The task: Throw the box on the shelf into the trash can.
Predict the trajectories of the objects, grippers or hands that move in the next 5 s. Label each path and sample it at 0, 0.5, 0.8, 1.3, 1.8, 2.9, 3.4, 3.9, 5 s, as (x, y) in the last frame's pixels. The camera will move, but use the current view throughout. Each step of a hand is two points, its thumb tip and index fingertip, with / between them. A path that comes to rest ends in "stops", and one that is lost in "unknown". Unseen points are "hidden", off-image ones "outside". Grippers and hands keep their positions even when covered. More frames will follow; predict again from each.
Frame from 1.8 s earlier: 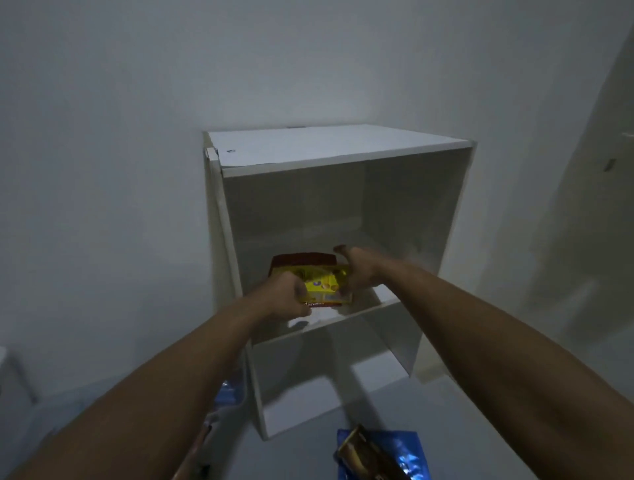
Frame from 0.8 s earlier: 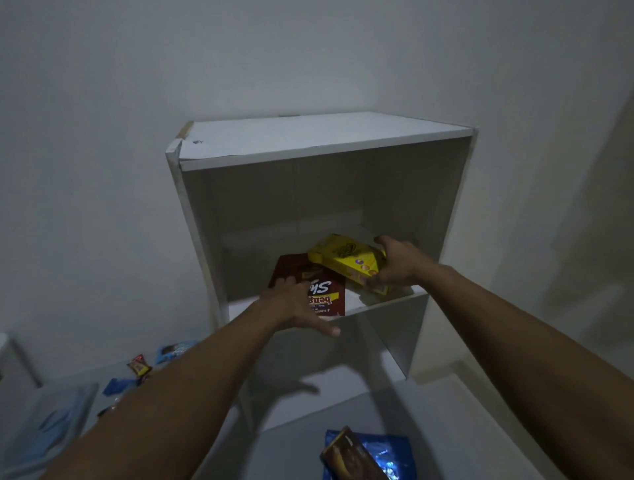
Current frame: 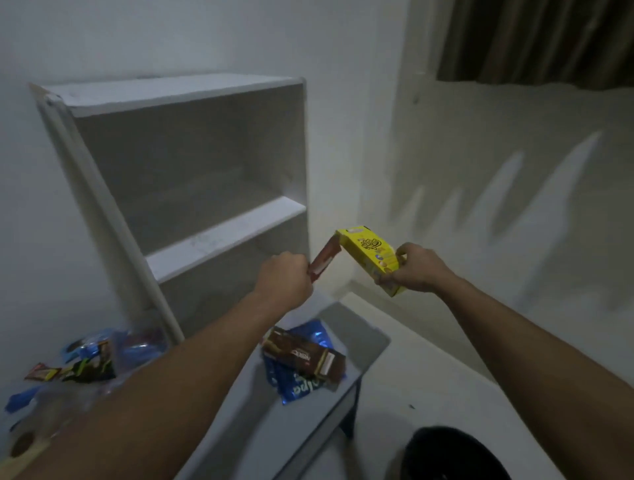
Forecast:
yellow snack box: (371, 257) (467, 370) (487, 440) outside outside stops
dark red snack pouch: (325, 256) (448, 365) (476, 415) (471, 450) (463, 459) hidden hidden hidden hidden
brown Nextar box: (303, 354) (303, 354) (303, 354) (303, 354) (303, 354) (298, 355) (314, 338) (320, 334) (339, 345)
blue Kalpa pouch: (295, 374) (295, 374) (295, 374) (295, 374) (295, 374) (295, 374) (298, 373) (300, 369) (313, 361)
left hand: (311, 274)/(303, 279) (444, 362)/(433, 373) (472, 409)/(464, 424) (474, 454)/(464, 468) (474, 420)/(450, 414) (279, 343)/(273, 336) (286, 362)/(274, 365) (291, 354)/(279, 358) (313, 363)/(302, 361)
right hand: (375, 280)/(395, 261) (491, 388)/(513, 385) (514, 451)/(539, 453) outside (497, 443)/(514, 449) (316, 378)/(321, 343) (318, 358)/(334, 334) (321, 356)/(336, 335) (341, 371)/(355, 349)

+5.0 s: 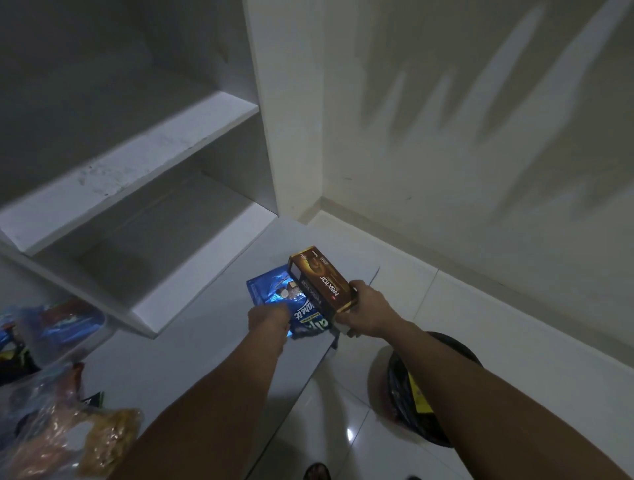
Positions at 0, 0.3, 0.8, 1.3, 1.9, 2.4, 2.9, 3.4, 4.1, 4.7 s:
brown Nextar box: (322, 281) (344, 270) (451, 282) (499, 364) (463, 382) (454, 386) stops
blue Kalpa pouch: (294, 305) (310, 292) (413, 290) (445, 358) (434, 386) (419, 389) stops
blue Kalpa pouch: hidden (309, 294) (309, 294) (309, 294) (309, 294) (309, 294) (309, 294) (315, 290) (444, 296) (473, 365)
left hand: (296, 312)/(281, 310) (293, 280)/(293, 286) (401, 276)/(410, 271) (454, 353)/(453, 343) (437, 383)/(432, 373) (448, 329)/(433, 316) (329, 276)/(323, 274) (302, 313)/(291, 303) (380, 323)/(367, 288) (418, 367)/(411, 345)
right hand: (331, 319)/(344, 288) (351, 309)/(367, 278) (456, 318)/(477, 295) (500, 391)/(519, 383) (462, 394)/(477, 395) (470, 333)/(482, 327) (366, 275)/(380, 261) (346, 305)/(358, 294) (472, 318)/(483, 308) (495, 387)/(503, 379)

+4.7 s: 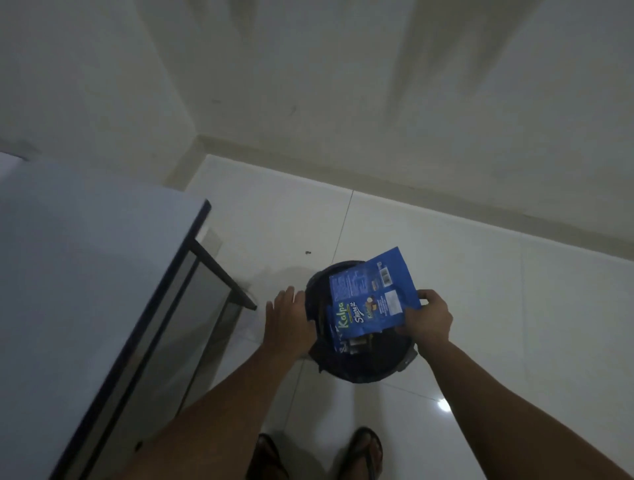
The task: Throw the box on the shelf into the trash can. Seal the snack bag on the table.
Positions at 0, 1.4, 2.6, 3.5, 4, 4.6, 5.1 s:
blue Kalpa pouch: (371, 294) (368, 347) hidden hidden hidden hidden hidden
left hand: (310, 317)/(300, 290) (297, 294)/(269, 255) unknown
right hand: (401, 311)/(409, 298) (353, 262)/(362, 252) unknown

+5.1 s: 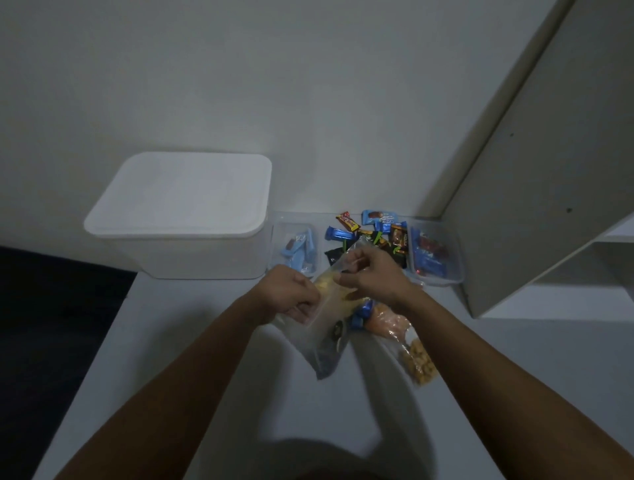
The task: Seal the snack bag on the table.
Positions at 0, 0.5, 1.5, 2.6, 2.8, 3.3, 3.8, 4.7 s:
clear zip bag of dark cookies: (319, 332) (306, 307) (300, 274) (296, 270) (290, 270) (294, 264) (286, 258) (284, 264)
left hand: (314, 303)/(314, 305) (294, 289)/(287, 297) (286, 243)/(286, 238) (295, 230)/(296, 231) (287, 229)/(289, 230) (289, 224)/(287, 223) (271, 223)/(264, 222) (271, 231)/(278, 236)
right hand: (337, 278)/(344, 268) (329, 277)/(329, 280) (313, 245)/(309, 231) (305, 237)/(306, 196) (314, 233)/(316, 191) (321, 230)/(322, 193) (321, 227)/(324, 186) (305, 241)/(308, 217)

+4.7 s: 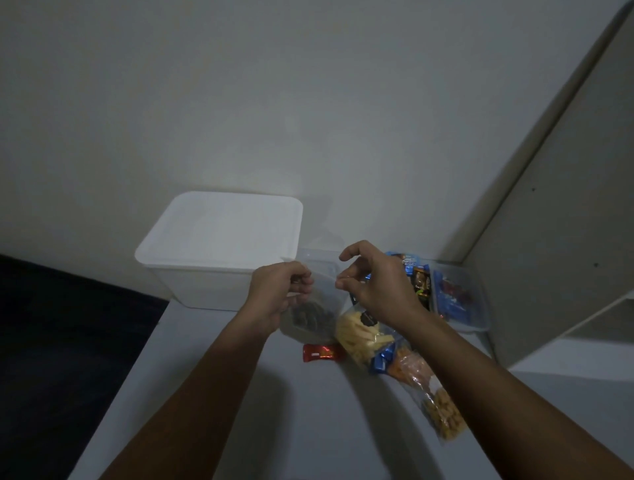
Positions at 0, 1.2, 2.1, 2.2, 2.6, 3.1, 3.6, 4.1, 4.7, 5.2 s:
clear zip bag of dark cookies: (315, 302) (266, 313) (244, 302) (246, 304) (250, 307) (253, 309) (250, 309) (255, 303) (311, 332) (311, 332)
left hand: (304, 270)/(310, 275) (266, 299)/(266, 296) (253, 294)/(255, 294) (254, 291)/(255, 291) (267, 292)/(258, 291) (266, 302)/(253, 287) (268, 305)/(255, 285) (258, 288)/(250, 288) (337, 316)/(334, 318) (369, 297)/(367, 303)
right hand: (336, 282)/(340, 259) (308, 290)/(308, 276) (305, 289)/(298, 289) (304, 291)/(298, 290) (298, 290)/(302, 299) (297, 287)/(302, 300) (294, 291)/(297, 299) (316, 286)/(316, 269) (407, 322)/(417, 311) (394, 310)/(393, 312)

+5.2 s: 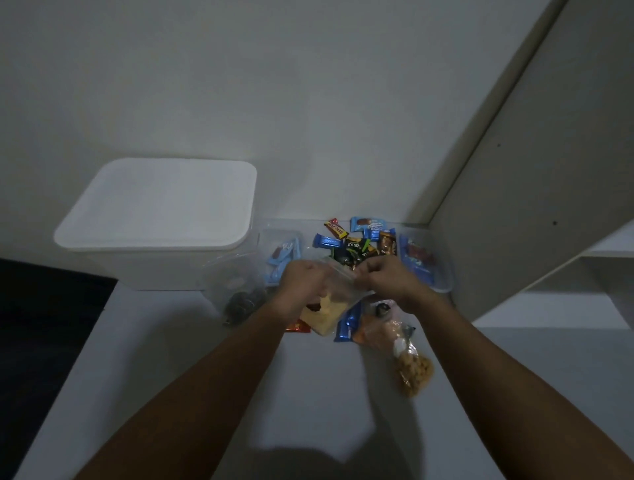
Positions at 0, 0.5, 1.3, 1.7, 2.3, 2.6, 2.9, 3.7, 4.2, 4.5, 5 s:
clear zip bag of yellow snacks: (330, 297) (323, 300) (317, 275) (319, 266) (322, 268) (319, 268) (313, 268) (307, 256) (310, 248) (312, 258) (315, 250)
left hand: (329, 268)/(328, 274) (311, 283)/(312, 291) (301, 233)/(300, 230) (304, 222)/(305, 217) (323, 221)/(324, 218) (323, 222)/(322, 220) (311, 219)/(312, 217) (297, 206)/(296, 206) (302, 196)/(286, 219) (309, 210)/(309, 221) (311, 225)/(311, 228)
right hand: (356, 280)/(355, 282) (340, 281)/(340, 288) (339, 243)/(343, 242) (343, 230)/(345, 230) (339, 222)/(339, 222) (333, 224)/(331, 224) (333, 230)/(333, 226) (342, 234)/(346, 224) (346, 226)/(351, 216) (340, 233)/(343, 219) (334, 226)/(333, 233)

